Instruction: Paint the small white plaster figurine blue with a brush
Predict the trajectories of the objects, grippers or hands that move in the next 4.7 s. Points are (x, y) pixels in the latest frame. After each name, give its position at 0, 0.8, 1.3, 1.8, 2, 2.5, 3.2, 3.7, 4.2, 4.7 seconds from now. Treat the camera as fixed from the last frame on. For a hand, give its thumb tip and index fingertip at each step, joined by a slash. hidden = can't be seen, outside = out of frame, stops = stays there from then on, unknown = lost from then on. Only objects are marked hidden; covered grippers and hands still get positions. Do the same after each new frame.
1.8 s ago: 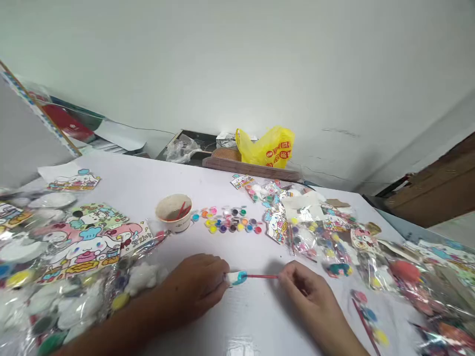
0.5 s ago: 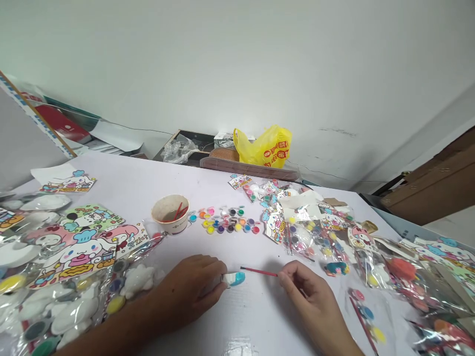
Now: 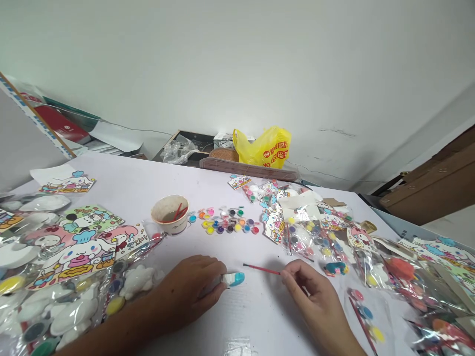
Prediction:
small white and blue plaster figurine: (232, 280) (232, 277) (231, 276) (228, 269) stops
thin red paintbrush: (263, 269) (262, 271) (267, 264) (263, 237) (243, 220) (206, 209) (205, 212) (206, 211) (207, 209) (263, 260)
left hand: (222, 283)/(216, 291) (221, 281)/(216, 287) (221, 279)/(212, 287) (215, 271)/(213, 277) (214, 271)/(211, 279) (215, 273)/(215, 278) (216, 275)/(215, 278) (216, 274)/(215, 277) (216, 274)/(214, 279) (218, 275)/(216, 281)
right hand: (280, 271)/(284, 289) (280, 271)/(284, 289) (282, 265)/(288, 283) (282, 235)/(280, 244) (257, 212)/(261, 226) (216, 204)/(219, 210) (212, 209)/(216, 217) (214, 207)/(217, 214) (215, 204)/(219, 213) (281, 258)/(279, 265)

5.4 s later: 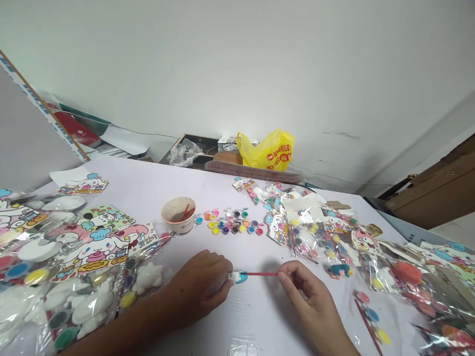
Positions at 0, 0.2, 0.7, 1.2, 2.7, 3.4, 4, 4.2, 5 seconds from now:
right hand: (280, 271)/(280, 283) (282, 272)/(281, 284) (280, 273)/(280, 287) (279, 277)/(280, 289) (278, 277)/(279, 291) stops

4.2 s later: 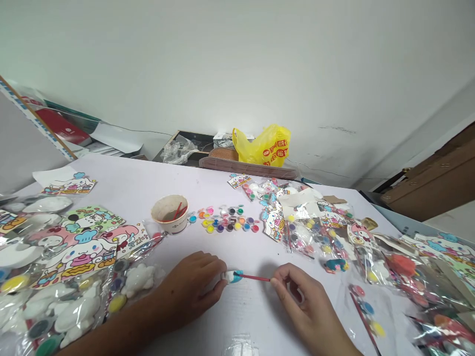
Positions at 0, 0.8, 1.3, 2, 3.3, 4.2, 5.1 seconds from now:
thin red paintbrush: (254, 278) (256, 274) (267, 249) (201, 210) (198, 209) (271, 263) (257, 282)
left hand: (220, 280)/(218, 286) (220, 279)/(218, 286) (217, 276)/(211, 283) (216, 281)/(219, 278) (217, 283)/(218, 278) (209, 278)/(213, 281) (218, 286)/(219, 292)
right hand: (276, 277)/(278, 292) (274, 276)/(277, 291) (288, 243)/(288, 262) (205, 202)/(210, 210) (203, 199)/(211, 205) (285, 259)/(285, 277) (276, 282)/(278, 296)

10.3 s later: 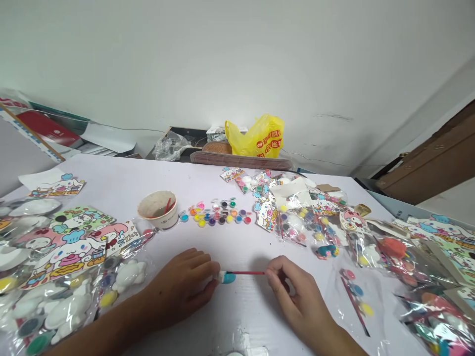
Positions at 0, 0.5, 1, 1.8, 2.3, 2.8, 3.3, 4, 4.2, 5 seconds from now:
small white and blue plaster figurine: (225, 278) (225, 276) (225, 278) (225, 275) (224, 274) (217, 264) stops
thin red paintbrush: (246, 272) (247, 269) (247, 275) (250, 270) (253, 264) (269, 264) (250, 241) (192, 212) stops
left hand: (211, 276)/(216, 281) (212, 276)/(216, 281) (211, 276)/(215, 283) (211, 275)/(213, 282) (212, 274)/(212, 280) (208, 260)/(203, 271) (204, 260)/(202, 267) (203, 265)/(205, 267) stops
right hand: (268, 270)/(270, 285) (268, 270)/(271, 284) (269, 273)/(272, 288) (270, 272)/(273, 287) (270, 270)/(273, 286) (283, 247)/(286, 279) (261, 240)/(268, 252) (201, 208)/(207, 215) stops

